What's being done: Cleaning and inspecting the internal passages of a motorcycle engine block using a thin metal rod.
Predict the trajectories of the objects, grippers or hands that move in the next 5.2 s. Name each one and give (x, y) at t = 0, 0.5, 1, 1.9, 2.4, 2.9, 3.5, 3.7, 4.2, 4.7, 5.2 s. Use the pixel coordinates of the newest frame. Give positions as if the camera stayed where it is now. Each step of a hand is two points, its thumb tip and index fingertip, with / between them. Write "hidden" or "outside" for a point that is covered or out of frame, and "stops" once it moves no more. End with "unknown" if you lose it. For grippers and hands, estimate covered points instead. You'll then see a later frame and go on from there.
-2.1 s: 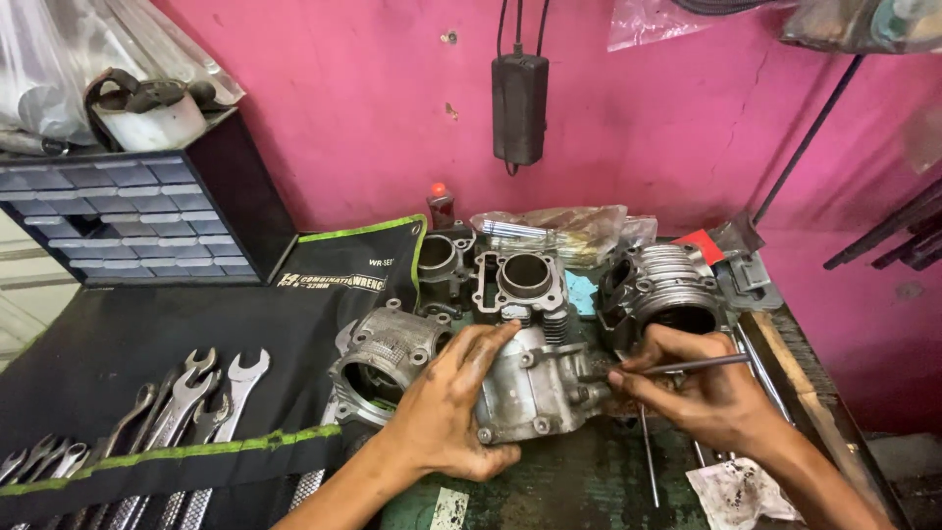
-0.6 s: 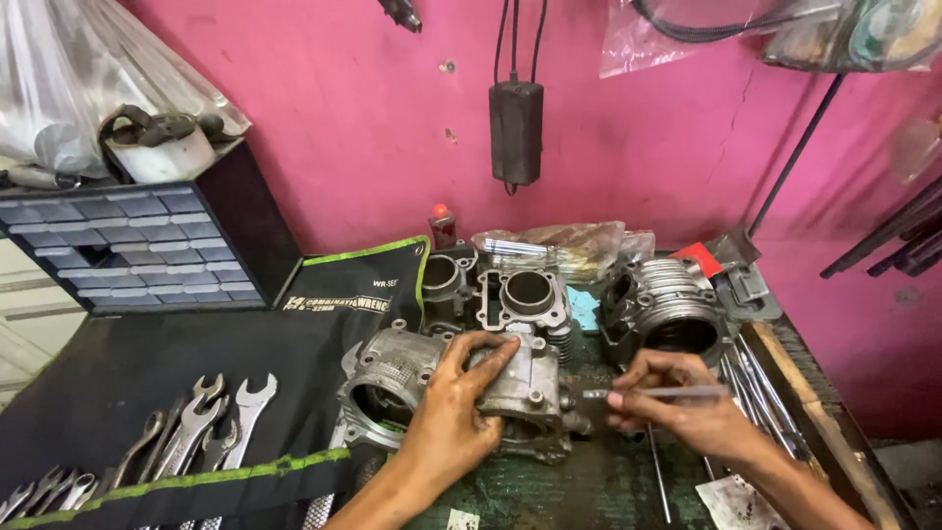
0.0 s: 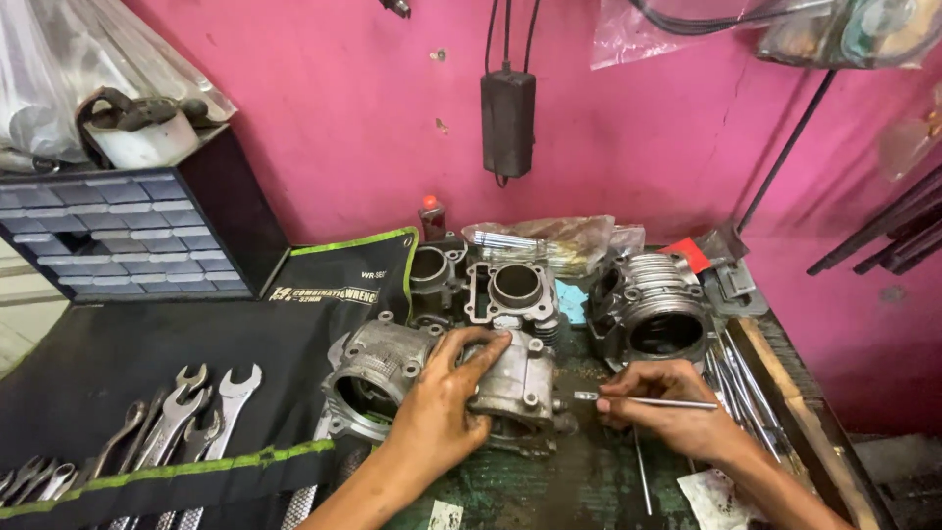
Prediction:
thin metal-handled brush: (639, 400) (640, 405) (639, 422) (636, 391) (648, 386) (649, 394) (657, 404) (650, 404) (640, 400) (648, 397) (657, 394)
right hand: (601, 406)/(609, 406) (600, 410)/(605, 409) (596, 430)/(602, 429) (599, 396)/(604, 389) (610, 385)/(618, 383) (603, 384)/(615, 393) (605, 390)/(612, 391) (595, 395)/(601, 399) (598, 394)/(605, 393) (600, 386)/(607, 380) (608, 386)/(610, 374)

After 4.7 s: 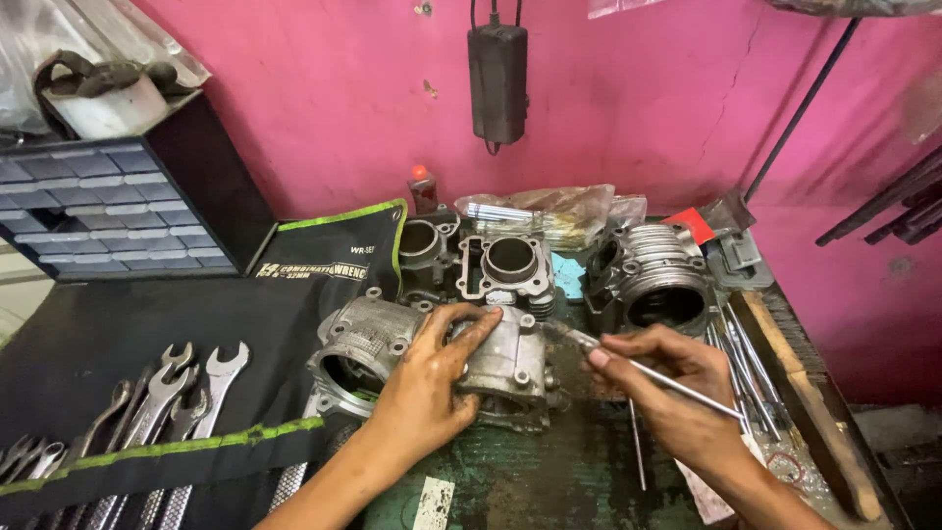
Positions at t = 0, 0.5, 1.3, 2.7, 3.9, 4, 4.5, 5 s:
right hand: (595, 360)/(602, 354) (603, 360)/(605, 348) (606, 359)/(607, 341) (585, 373)/(587, 364) (581, 368)/(607, 376) (586, 360)/(618, 364) (587, 358)/(616, 364) (589, 356)/(610, 363)

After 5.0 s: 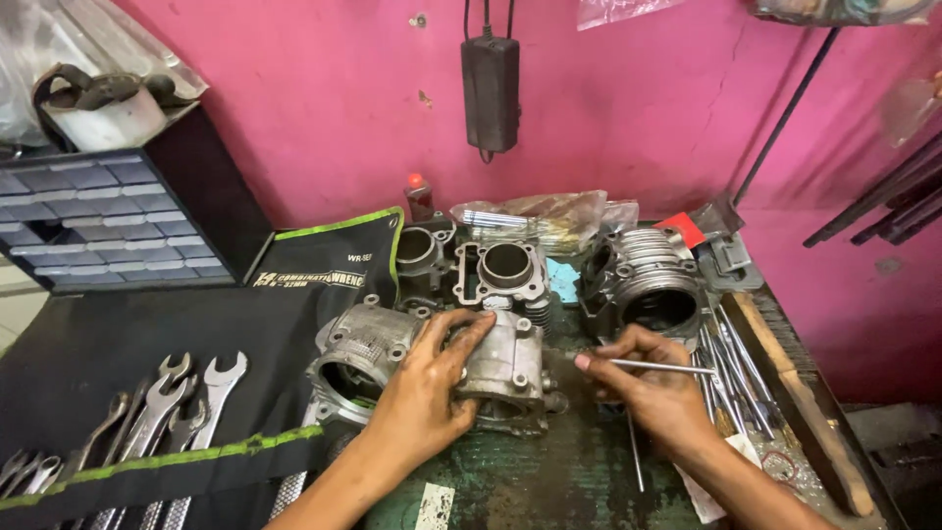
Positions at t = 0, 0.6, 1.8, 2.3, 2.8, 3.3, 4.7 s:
thin metal-handled brush: (630, 364) (628, 365) (647, 320) (628, 301) (624, 291) (621, 290) (630, 287)
right hand: (583, 361)/(604, 366) (576, 364)/(609, 367) (585, 324)/(599, 322) (567, 323)/(584, 318) (572, 314)/(585, 308) (573, 312)/(591, 302) (575, 308)/(599, 302)

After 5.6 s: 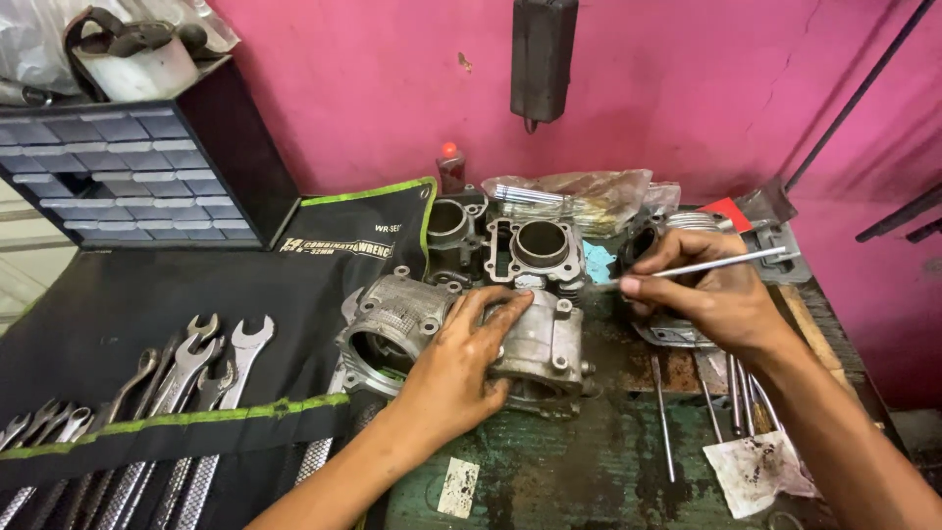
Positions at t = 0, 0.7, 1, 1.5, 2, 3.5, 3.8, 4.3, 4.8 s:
thin metal-handled brush: (686, 269) (681, 273) (680, 275) (674, 278) (695, 296) (699, 360) (706, 359) (697, 354) (697, 357)
silver engine cylinder block with hose spigot: (540, 352) (541, 354) (539, 352) (539, 353) (537, 354) (530, 399) (528, 393) (538, 382) (546, 367)
left hand: (498, 382)/(527, 291) (502, 382)/(529, 296) (499, 383)/(528, 292) (501, 382)/(526, 291) (499, 369)/(516, 311) (522, 365)/(545, 342) (519, 363)/(540, 338) (529, 347)/(564, 299) (588, 458)/(534, 347)
right hand: (625, 288)/(650, 283) (616, 290)/(635, 286) (624, 297)/(647, 290) (607, 306)/(623, 296) (615, 313)/(627, 301) (635, 355)/(636, 348) (651, 347)/(648, 342) (644, 352)/(643, 336) (646, 361)/(645, 349)

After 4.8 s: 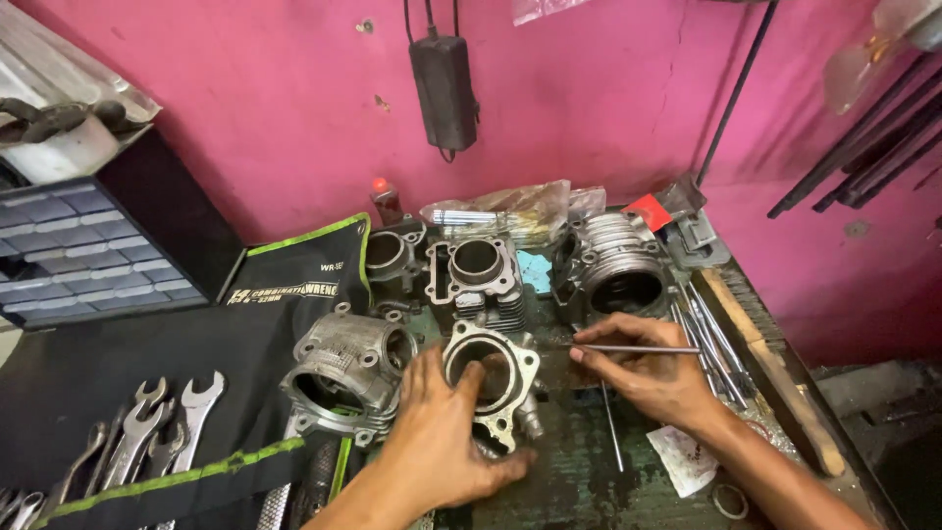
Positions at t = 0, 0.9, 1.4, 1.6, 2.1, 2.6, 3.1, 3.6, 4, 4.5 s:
left hand: (533, 461)/(475, 362) (507, 432)/(484, 371) stops
right hand: (577, 359)/(575, 348) (583, 371)/(580, 352) (581, 354)/(581, 343) (585, 346)/(580, 335) (585, 340)/(581, 329) (576, 353)/(576, 344) stops

